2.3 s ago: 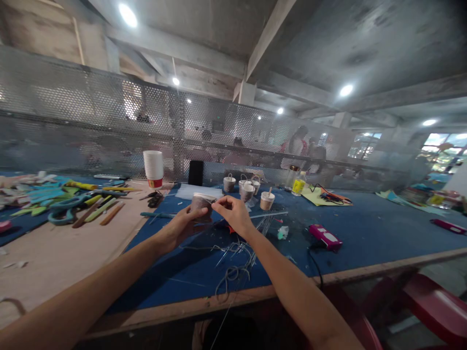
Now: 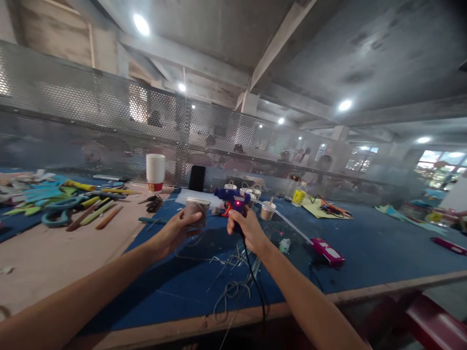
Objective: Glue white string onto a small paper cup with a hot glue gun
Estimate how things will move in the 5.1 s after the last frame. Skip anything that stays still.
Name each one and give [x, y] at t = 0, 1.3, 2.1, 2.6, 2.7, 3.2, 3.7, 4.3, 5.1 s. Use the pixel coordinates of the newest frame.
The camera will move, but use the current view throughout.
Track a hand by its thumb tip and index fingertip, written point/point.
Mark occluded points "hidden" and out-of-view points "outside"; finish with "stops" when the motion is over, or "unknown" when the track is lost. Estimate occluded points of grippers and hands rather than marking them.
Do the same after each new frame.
blue hot glue gun: [233, 200] [227, 218] [229, 218] stops
right hand: [231, 209]/[229, 211] [221, 226]/[225, 223] [223, 224]/[226, 223] [224, 224]/[226, 220] [224, 225]/[227, 220] [224, 224]/[228, 223] stops

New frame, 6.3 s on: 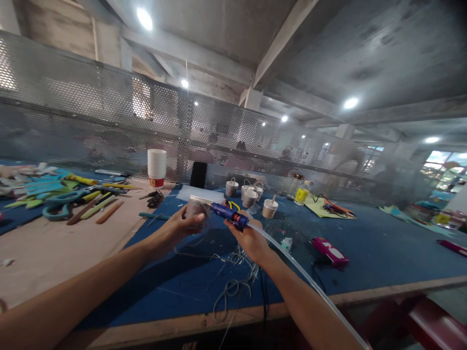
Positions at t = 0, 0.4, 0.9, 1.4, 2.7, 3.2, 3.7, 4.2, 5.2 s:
small brown paper cup with white rim: [197, 212] [197, 213] [197, 213] [195, 212] [196, 210] [192, 208] [189, 209] [193, 210] [214, 211]
blue hot glue gun: [231, 216] [229, 217] [230, 216] [232, 215] [234, 213] [240, 207] [236, 215] [234, 223] [238, 232]
left hand: [206, 213]/[206, 208] [208, 216]/[205, 210] [206, 215]/[205, 208] [205, 213]/[205, 208] [200, 210]/[207, 209] [194, 207]/[200, 207] [192, 208]/[197, 206] [195, 210]/[200, 207] [219, 212]/[219, 207]
right hand: [227, 222]/[231, 221] [227, 222]/[230, 223] [227, 223]/[232, 222] [228, 222]/[233, 221] [229, 220]/[233, 220] [237, 214]/[242, 220] [233, 221]/[235, 224] [229, 229]/[248, 233] [221, 214]/[225, 214]

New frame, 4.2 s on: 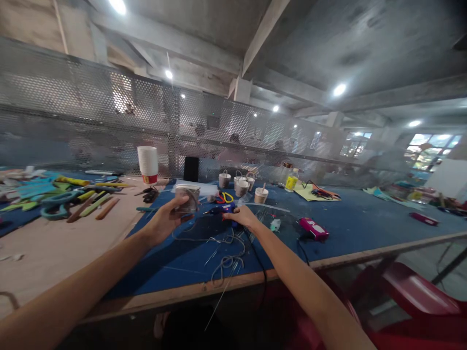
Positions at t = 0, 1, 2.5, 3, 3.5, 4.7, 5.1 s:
small brown paper cup with white rim: [187, 200] [206, 200] [208, 204] stops
left hand: [188, 200]/[194, 197] [211, 200]/[211, 196] [213, 203]/[213, 201] [214, 203]/[217, 200] [214, 204]/[219, 201] [217, 211]/[214, 203] [217, 211]/[217, 203]
right hand: [223, 216]/[239, 218] [213, 201]/[217, 201] [224, 199]/[225, 201] [224, 200]/[225, 202] [223, 201]/[225, 203] stops

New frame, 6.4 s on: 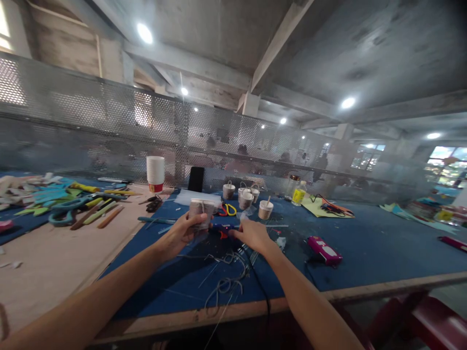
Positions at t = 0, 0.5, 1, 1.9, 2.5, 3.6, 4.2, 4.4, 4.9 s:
blue hot glue gun: [225, 229] [228, 219] [240, 200] [230, 214] stops
right hand: [230, 231]/[240, 234] [231, 224]/[238, 231] [240, 205]/[240, 207] [223, 222]/[224, 223] [223, 223]/[224, 221] [223, 223]/[226, 216] stops

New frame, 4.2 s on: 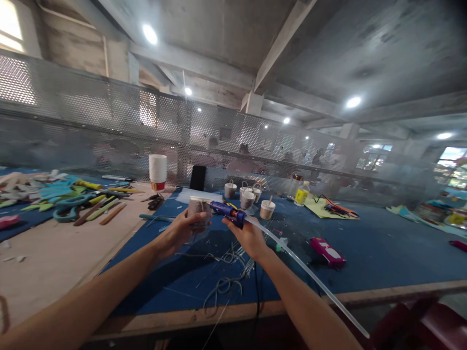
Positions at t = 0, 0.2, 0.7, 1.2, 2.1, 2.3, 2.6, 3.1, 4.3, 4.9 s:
blue hot glue gun: [229, 213] [229, 213] [230, 212] [231, 212] [231, 212] [231, 211] [232, 212] [239, 203] [232, 224] hidden
right hand: [224, 220]/[228, 217] [224, 220]/[228, 217] [225, 220]/[229, 218] [226, 219]/[230, 216] [227, 219]/[230, 215] [227, 218]/[230, 214] [228, 218]/[231, 215] [237, 207]/[239, 215] [232, 225]/[245, 238] [206, 220]/[213, 217]

